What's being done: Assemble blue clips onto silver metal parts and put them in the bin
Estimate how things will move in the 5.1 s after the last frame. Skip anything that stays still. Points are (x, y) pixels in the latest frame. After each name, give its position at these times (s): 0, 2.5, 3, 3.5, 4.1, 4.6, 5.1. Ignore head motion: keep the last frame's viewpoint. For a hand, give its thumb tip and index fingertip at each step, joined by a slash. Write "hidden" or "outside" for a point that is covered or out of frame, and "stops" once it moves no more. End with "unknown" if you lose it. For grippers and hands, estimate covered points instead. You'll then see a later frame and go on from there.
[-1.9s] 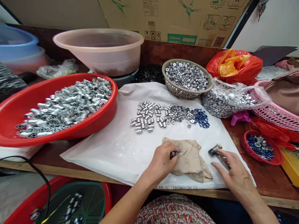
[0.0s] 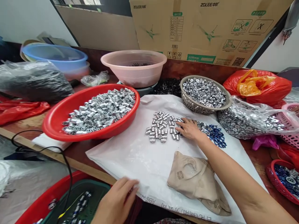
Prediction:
silver metal cylinder: hidden (171, 155) (170, 154) (193, 162) (193, 162) (191, 162) (195, 168)
left hand: (140, 177)/(146, 170) (171, 156)/(173, 154) (170, 154)/(173, 151) (194, 166)/(198, 162) (193, 167)/(198, 161) (196, 163)/(193, 158) (198, 166)/(198, 170)

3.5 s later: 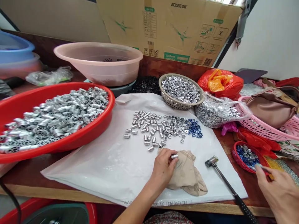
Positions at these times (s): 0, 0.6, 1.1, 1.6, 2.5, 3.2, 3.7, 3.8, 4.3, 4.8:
silver metal cylinder: (174, 156) (174, 157) (171, 157) (175, 162) (167, 160) (170, 164) (168, 163) (167, 160) (172, 159) (172, 164)
blue clip: hidden hidden hidden (179, 161) (168, 161) (169, 166) (167, 166) (166, 160) hidden hidden
silver metal ring: hidden hidden hidden hidden (179, 148) (174, 163) hidden hidden hidden hidden
silver end cap: hidden hidden hidden hidden hidden hidden hidden hidden (178, 150) (175, 163)
left hand: (175, 160)/(178, 155) (174, 161)/(178, 155) (175, 157)/(173, 153) (177, 160)/(178, 163) (168, 159)/(168, 156) (171, 163)/(170, 158) (169, 159)/(169, 154) (167, 155)/(165, 148) (172, 159)/(172, 154) (173, 166)/(171, 161)
right hand: (256, 172)/(256, 166) (193, 143)/(190, 141) (189, 138)/(188, 140) (178, 165)/(176, 159) (178, 150)/(174, 146) (175, 164)/(170, 159) (172, 164)/(169, 163) (175, 150)/(172, 150) (180, 152)/(176, 147) (178, 165)/(173, 159)

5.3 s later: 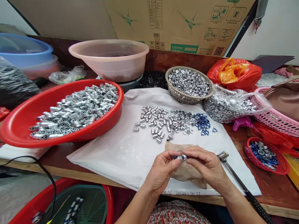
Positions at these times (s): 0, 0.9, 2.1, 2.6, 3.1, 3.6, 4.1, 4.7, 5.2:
small mallet with black handle: (242, 185) (238, 176) (232, 172) stops
silver metal cylinder: (181, 158) (180, 154) (164, 162) hidden hidden hidden hidden hidden hidden
silver metal cylinder: hidden hidden hidden hidden hidden hidden (181, 153) (170, 154) (177, 150)
blue clip: hidden hidden hidden (198, 135) (188, 141) (197, 142) (184, 152) (170, 154) (176, 151)
silver end cap: (184, 157) (180, 153) (164, 161) hidden hidden hidden hidden hidden hidden
left hand: (183, 161)/(181, 156) (180, 157)/(184, 149) (163, 164)/(166, 154) (161, 144)/(166, 142) (174, 140)/(175, 137) (182, 135)/(185, 132) (185, 151)/(189, 154) (172, 153)/(172, 148) (177, 149)/(178, 145)
right hand: (187, 160)/(182, 155) (232, 175)/(230, 172) (212, 142)/(210, 140) (198, 136)/(198, 137) (189, 142)/(187, 138) (197, 145)/(195, 139) (186, 155)/(182, 148) (176, 131)/(175, 129) (183, 152)/(177, 143)

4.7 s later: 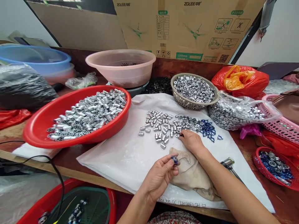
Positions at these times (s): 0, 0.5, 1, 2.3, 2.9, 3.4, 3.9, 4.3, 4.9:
small mallet with black handle: (238, 179) (238, 179) (238, 179) (238, 179) (238, 179) (238, 179) (238, 179) (236, 186) (201, 183)
silver metal cylinder: (175, 161) (182, 157) (181, 161) (185, 157) (186, 163) (186, 165) (181, 167) (184, 162) (182, 163)
blue clip: (176, 161) (182, 158) (181, 161) hidden hidden hidden (179, 167) (182, 163) hidden
silver end cap: hidden hidden hidden (187, 154) (188, 162) (187, 165) (187, 169) (185, 161) (182, 162)
left hand: (177, 160)/(178, 154) (183, 156)/(183, 152) (182, 160)/(182, 156) (186, 158)/(184, 156) (186, 162)/(184, 158) (186, 164)/(183, 161) (188, 168)/(186, 166) (183, 166)/(187, 156) (181, 168)/(182, 150)
right hand: (181, 136)/(180, 135) (189, 159)/(182, 150) (188, 162)/(181, 157) (190, 159)/(183, 150) (191, 166)/(185, 158) (190, 168)/(183, 159) (202, 176)/(194, 163) (232, 180)/(228, 175) (205, 187)/(197, 167)

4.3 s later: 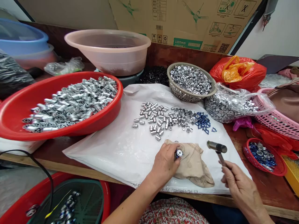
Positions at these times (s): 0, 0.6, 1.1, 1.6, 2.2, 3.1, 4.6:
small mallet with black handle: (228, 174) (193, 174) (226, 172) stops
silver metal cylinder: (178, 154) (176, 155) (173, 157) hidden hidden hidden hidden
silver metal cylinder: hidden hidden hidden hidden (172, 151) (168, 163) (177, 157)
blue clip: hidden hidden hidden hidden (175, 150) (170, 161) (176, 157)
silver end cap: (179, 152) (176, 154) (174, 156) hidden hidden hidden hidden
left hand: (177, 158)/(181, 148) (175, 159)/(177, 142) (171, 160)/(178, 148) (128, 161)/(136, 156) (174, 150)/(177, 154) (168, 155)/(169, 166) (178, 155)/(177, 152)
right hand: (223, 169)/(219, 164) (198, 176)/(191, 158) (218, 147)/(218, 145) (204, 133)/(205, 135) (177, 153)/(173, 147) (170, 163)/(165, 160) (181, 156)/(176, 151)

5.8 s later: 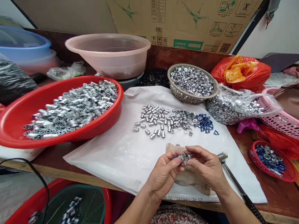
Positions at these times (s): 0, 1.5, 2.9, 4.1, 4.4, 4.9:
small mallet with black handle: (240, 187) (219, 178) (228, 173) stops
silver metal cylinder: hidden hidden hidden (179, 164) (171, 156) (177, 157)
blue clip: hidden hidden (212, 132) (180, 164) (172, 157) (176, 158)
silver metal ring: hidden hidden hidden hidden (173, 128) (182, 154)
left hand: (183, 159)/(183, 153) (179, 162)/(183, 150) (104, 188)/(108, 186) (179, 162)/(182, 166) (172, 155)/(173, 150) (177, 157)/(178, 153)
right hand: (186, 160)/(184, 150) (218, 180)/(210, 165) (213, 133)/(213, 135) (181, 154)/(175, 151) (173, 132)/(171, 130) (183, 158)/(179, 150)

